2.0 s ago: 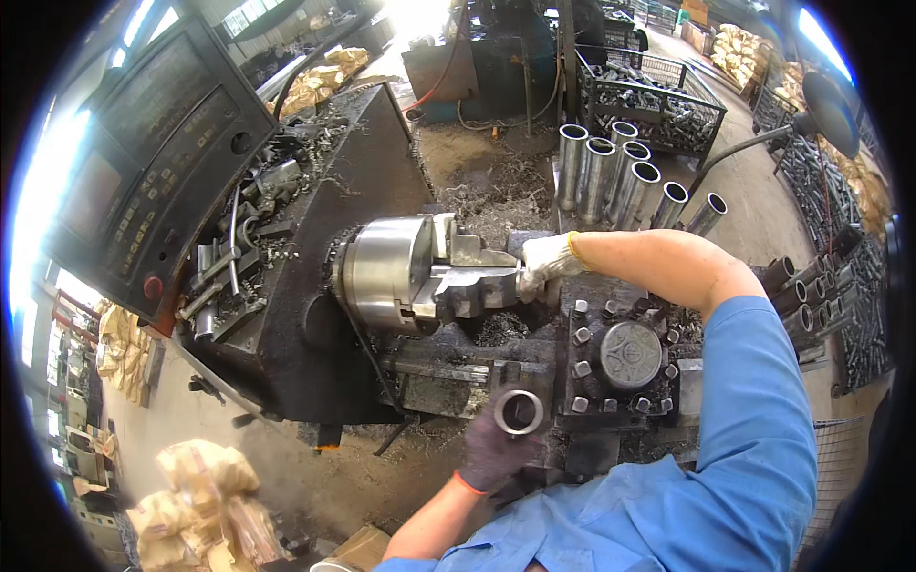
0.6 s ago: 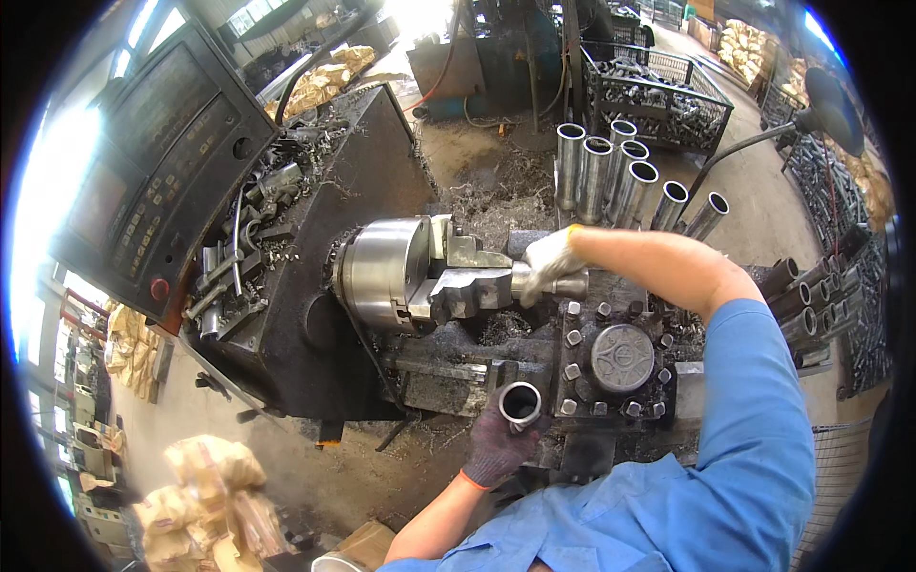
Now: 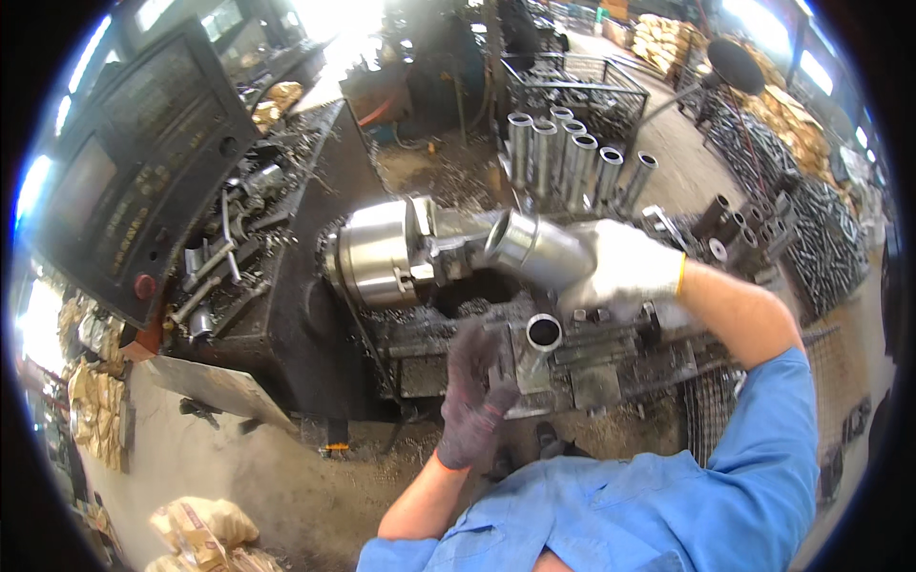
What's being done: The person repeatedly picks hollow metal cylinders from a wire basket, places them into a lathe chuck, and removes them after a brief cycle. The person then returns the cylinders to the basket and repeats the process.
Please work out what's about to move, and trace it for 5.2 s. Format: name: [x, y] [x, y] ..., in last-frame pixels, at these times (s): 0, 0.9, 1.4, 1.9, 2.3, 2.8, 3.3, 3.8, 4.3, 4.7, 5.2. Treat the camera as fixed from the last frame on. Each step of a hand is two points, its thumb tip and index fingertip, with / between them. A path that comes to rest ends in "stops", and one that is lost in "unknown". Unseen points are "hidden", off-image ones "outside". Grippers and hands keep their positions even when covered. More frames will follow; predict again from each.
hollow steel cylinder: [551, 257] [619, 361] stops
hollow steel cylinder: [540, 347] [540, 347] [489, 340] [475, 344] [409, 332] [470, 336] [514, 241] [495, 246] [493, 246] [497, 239] [497, 239]
split metal sleeve: [555, 257] [514, 383] [499, 376] [472, 343] [478, 334] [493, 313] [515, 237] [493, 244] [466, 252] [466, 252] hidden
left hand: [519, 390]/[477, 328] [505, 386]/[482, 353] [453, 318]/[459, 304] [405, 333]/[447, 307] [410, 274]/[385, 232] [405, 255]/[402, 203] [410, 409]/[406, 402] [309, 465]/[335, 466] [312, 458]/[330, 466] [279, 441]/[257, 438] [200, 243]/[165, 228]
right hand: [567, 310]/[570, 271] [591, 391]/[596, 369] [529, 423]/[533, 405] [472, 388]/[486, 356] [464, 333]/[465, 305] [566, 316]/[536, 268] [549, 255]/[536, 233] [521, 265]/[515, 241] [506, 256]/[486, 216] [647, 253]/[642, 228] [673, 365]/[674, 346]

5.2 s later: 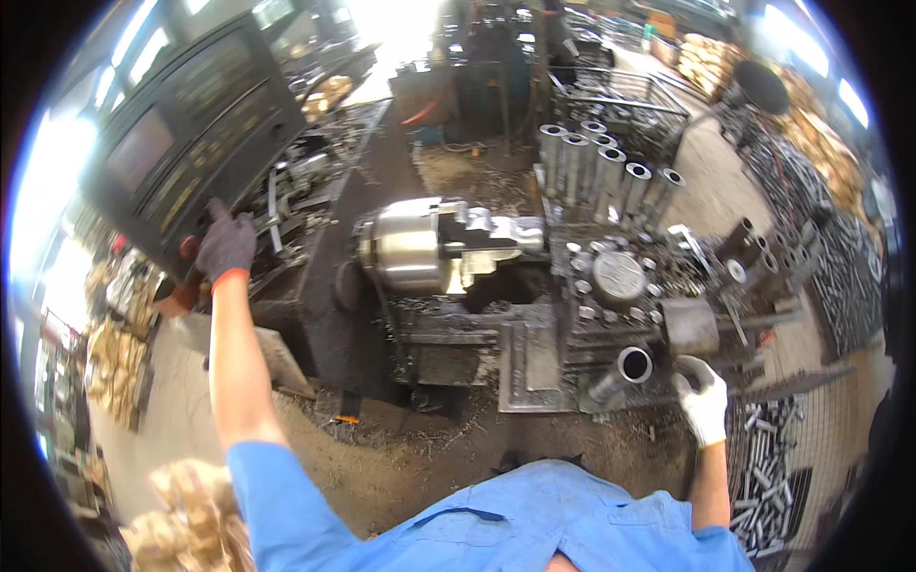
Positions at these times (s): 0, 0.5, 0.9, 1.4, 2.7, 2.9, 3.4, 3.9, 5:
hollow steel cylinder: [621, 375] [620, 376] [470, 533] outside hidden hidden hidden hidden hidden
left hand: [246, 216]/[214, 199] [500, 497]/[491, 486] outside outside unknown
right hand: [679, 380]/[683, 361] [627, 389]/[631, 350] [475, 517]/[457, 497] outside unknown

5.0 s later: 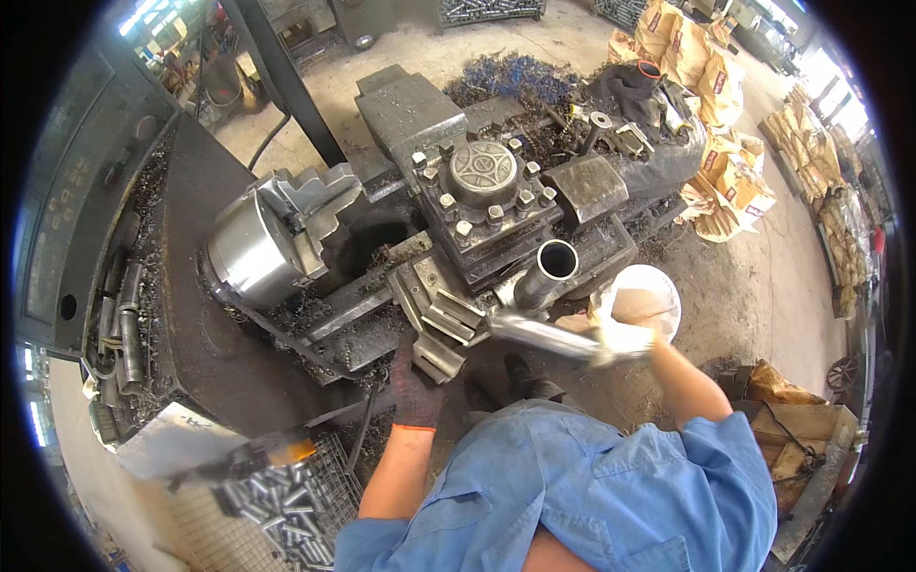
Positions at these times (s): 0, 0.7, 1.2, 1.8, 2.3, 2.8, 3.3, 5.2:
hollow steel cylinder: [545, 276] [454, 360] [364, 304] [396, 160] [375, 186] [360, 186] [360, 186] hidden
split metal sleeve: [444, 336] [437, 369] [383, 308] [396, 160] [371, 189] [333, 204] hidden hidden
left hand: [405, 337]/[423, 327] [409, 348]/[436, 339] [347, 315]/[341, 288] [339, 429]/[343, 415] [301, 481]/[316, 474] [303, 473]/[296, 471] [162, 218]/[113, 200] outside
right hand: [584, 369]/[578, 349] [467, 351]/[454, 314] [392, 348]/[398, 309] [430, 158]/[406, 141] [414, 191]/[402, 171] [390, 159]/[376, 138] [519, 296]/[499, 286] [417, 568]/[418, 561]

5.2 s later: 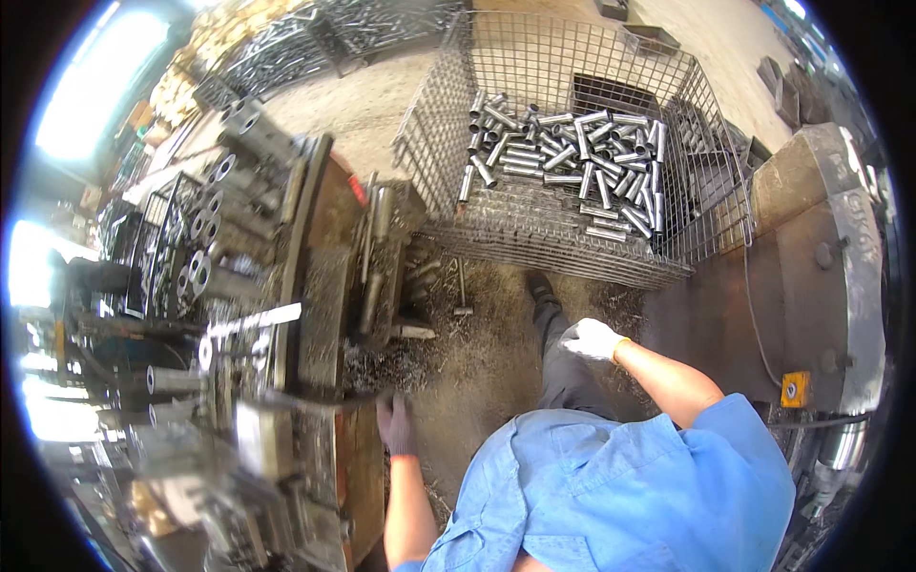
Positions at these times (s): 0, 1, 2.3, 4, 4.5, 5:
hollow steel cylinder: hidden hidden [536, 204] outside stops
hollow steel cylinder: hidden hidden [514, 191] [185, 450] stops
left hand: [394, 397]/[392, 389] [392, 116]/[386, 114] [465, 156]/[451, 120] outside [239, 567]/[210, 559] [239, 568]/[214, 571]
right hand: [563, 348]/[560, 345] [498, 131]/[499, 122] [546, 210]/[535, 195] [201, 462]/[201, 443] [230, 506]/[228, 493] [240, 505]/[243, 499]

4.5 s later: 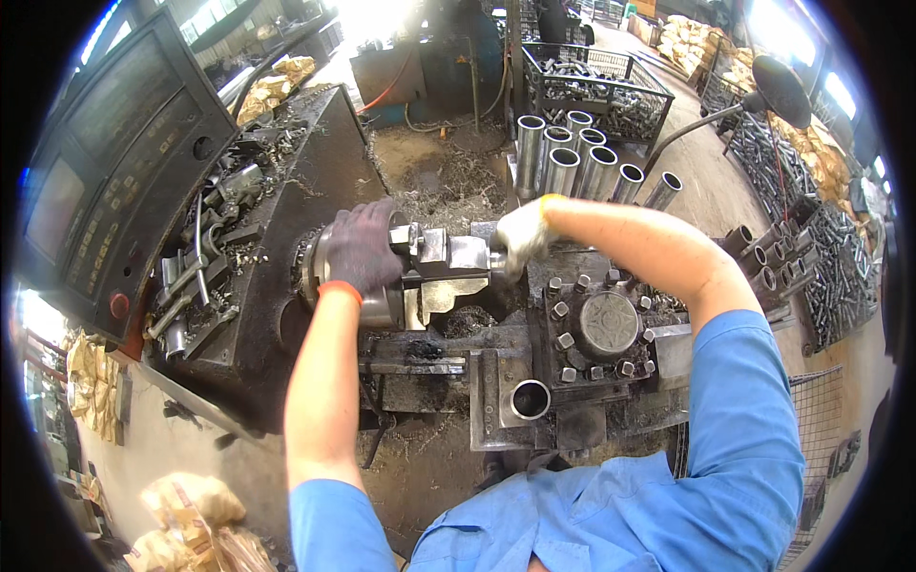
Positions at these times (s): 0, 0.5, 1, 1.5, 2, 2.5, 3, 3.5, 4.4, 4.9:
hollow steel cylinder: [495, 260] [488, 259] [520, 256] [486, 441] [518, 455] [603, 427] stops
hollow steel cylinder: [528, 402] [528, 402] [528, 402] [528, 402] [528, 402] [526, 400] [422, 429] [458, 407] [523, 264] [509, 263]
split metal sleeve: hidden hidden [525, 255] [495, 430] [470, 450] [512, 445] [493, 419] [469, 399] [519, 264] [504, 264]
left hand: [397, 265]/[384, 205] [390, 263]/[369, 215] [391, 263]/[368, 216] [489, 422]/[472, 372] [441, 425]/[462, 414] [538, 401]/[509, 361] [369, 394]/[424, 381] [434, 357]/[466, 336] [369, 474]/[371, 471] [341, 475]/[340, 472]
right hand: [517, 266]/[515, 253] [510, 276]/[500, 270] [556, 273]/[558, 250] [502, 468]/[509, 441] [519, 487]/[523, 459] [589, 445]/[601, 421] [497, 437]/[506, 422] [467, 444]/[478, 371] [547, 281]/[523, 245] [527, 289]/[508, 252]

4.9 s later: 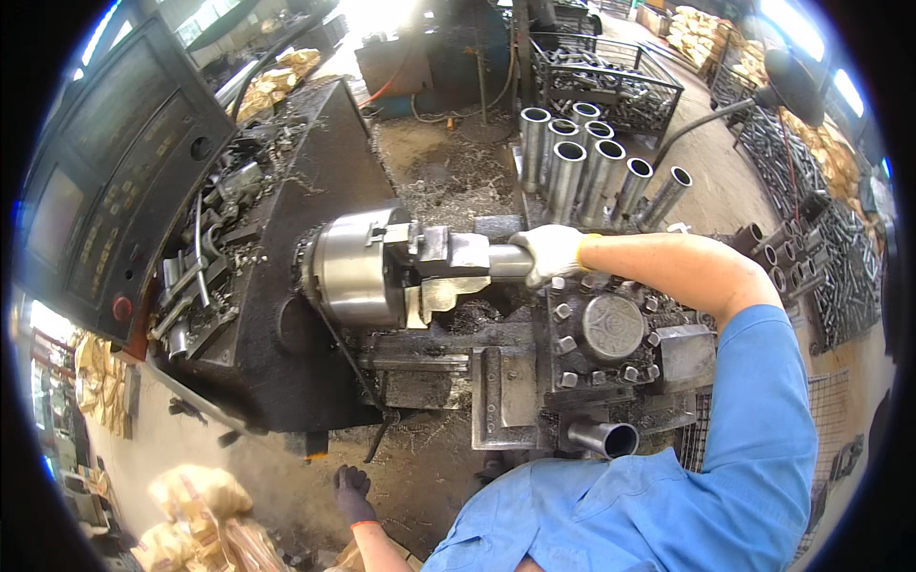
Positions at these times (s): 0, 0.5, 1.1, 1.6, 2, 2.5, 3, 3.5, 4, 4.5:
hollow steel cylinder: [603, 438] [603, 438] [603, 438] [603, 438] [603, 438] [603, 438] [603, 438] [514, 492] outside outside
left hand: [345, 469]/[344, 466] [304, 464]/[321, 462] [297, 452]/[307, 452] [170, 258]/[141, 238] [351, 430]/[332, 410] outside outside outside outside outside
right hand: [532, 286]/[513, 248] [524, 288]/[535, 265] [631, 286]/[628, 248] [698, 412]/[698, 399] [673, 435]/[670, 423] [702, 257]/[702, 240] [736, 286]/[752, 250] [514, 464]/[521, 435] outside outside

